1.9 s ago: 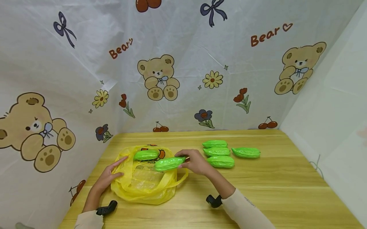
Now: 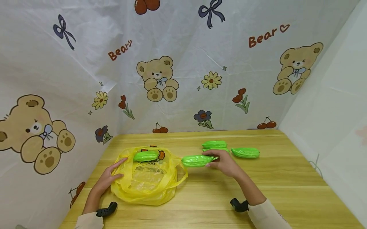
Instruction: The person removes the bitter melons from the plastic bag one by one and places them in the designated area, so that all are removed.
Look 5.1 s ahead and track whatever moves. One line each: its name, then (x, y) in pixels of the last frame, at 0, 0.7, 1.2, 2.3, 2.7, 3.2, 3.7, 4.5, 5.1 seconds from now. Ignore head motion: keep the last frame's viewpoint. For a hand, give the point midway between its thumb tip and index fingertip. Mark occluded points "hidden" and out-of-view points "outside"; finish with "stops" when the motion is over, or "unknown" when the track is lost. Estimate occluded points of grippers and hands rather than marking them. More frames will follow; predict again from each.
green bitter melon: (198, 161) (207, 158) (216, 156) (229, 154) (235, 155) (241, 156) (245, 157) (252, 160) (251, 160)
right hand: (207, 160) (216, 158) (225, 156) (240, 155) (245, 155) (252, 156) (256, 157) (263, 160) (262, 161)

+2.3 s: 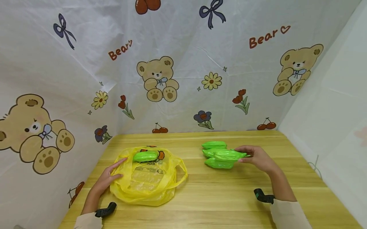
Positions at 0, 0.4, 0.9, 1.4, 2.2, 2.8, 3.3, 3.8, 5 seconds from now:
green bitter melon: (229, 155) (236, 156) (242, 157) (246, 158) (253, 161) (252, 161) (252, 162) (251, 161) (250, 158)
right hand: (239, 156) (245, 156) (252, 157) (256, 158) (262, 161) stops

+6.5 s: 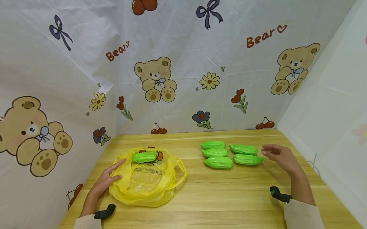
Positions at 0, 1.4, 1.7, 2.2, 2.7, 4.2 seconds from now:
right hand: (266, 150) (242, 148) (236, 150) (227, 152) (222, 154) (195, 169)

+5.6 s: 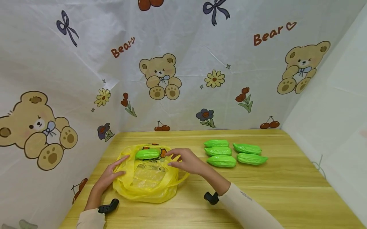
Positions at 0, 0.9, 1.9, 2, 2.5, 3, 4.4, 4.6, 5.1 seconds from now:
right hand: (168, 161) (155, 158) (153, 154) (153, 154) (153, 153) (154, 154) (153, 157) (153, 157) (158, 157)

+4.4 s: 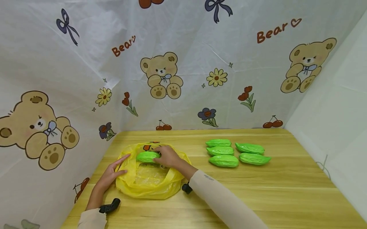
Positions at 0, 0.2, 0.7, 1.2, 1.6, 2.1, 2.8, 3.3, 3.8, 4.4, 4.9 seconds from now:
green bitter melon: (149, 157) (149, 157) (153, 158) (156, 157) (160, 158) (171, 157) (178, 158) (187, 158) (202, 157) (217, 157) (229, 158)
right hand: (154, 157) (154, 157) (160, 157) (164, 156) (169, 156) (180, 155) (189, 157) (197, 157) (213, 156) (230, 157) (242, 157)

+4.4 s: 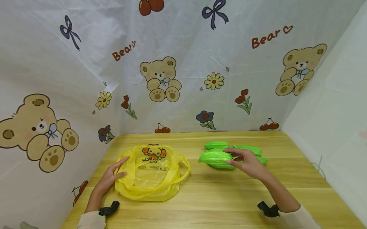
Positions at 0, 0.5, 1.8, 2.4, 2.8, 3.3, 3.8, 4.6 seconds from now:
green bitter melon: (216, 158) (227, 159) (251, 165) (252, 168) (253, 169) stops
right hand: (228, 157) (239, 158) (263, 165) (265, 168) stops

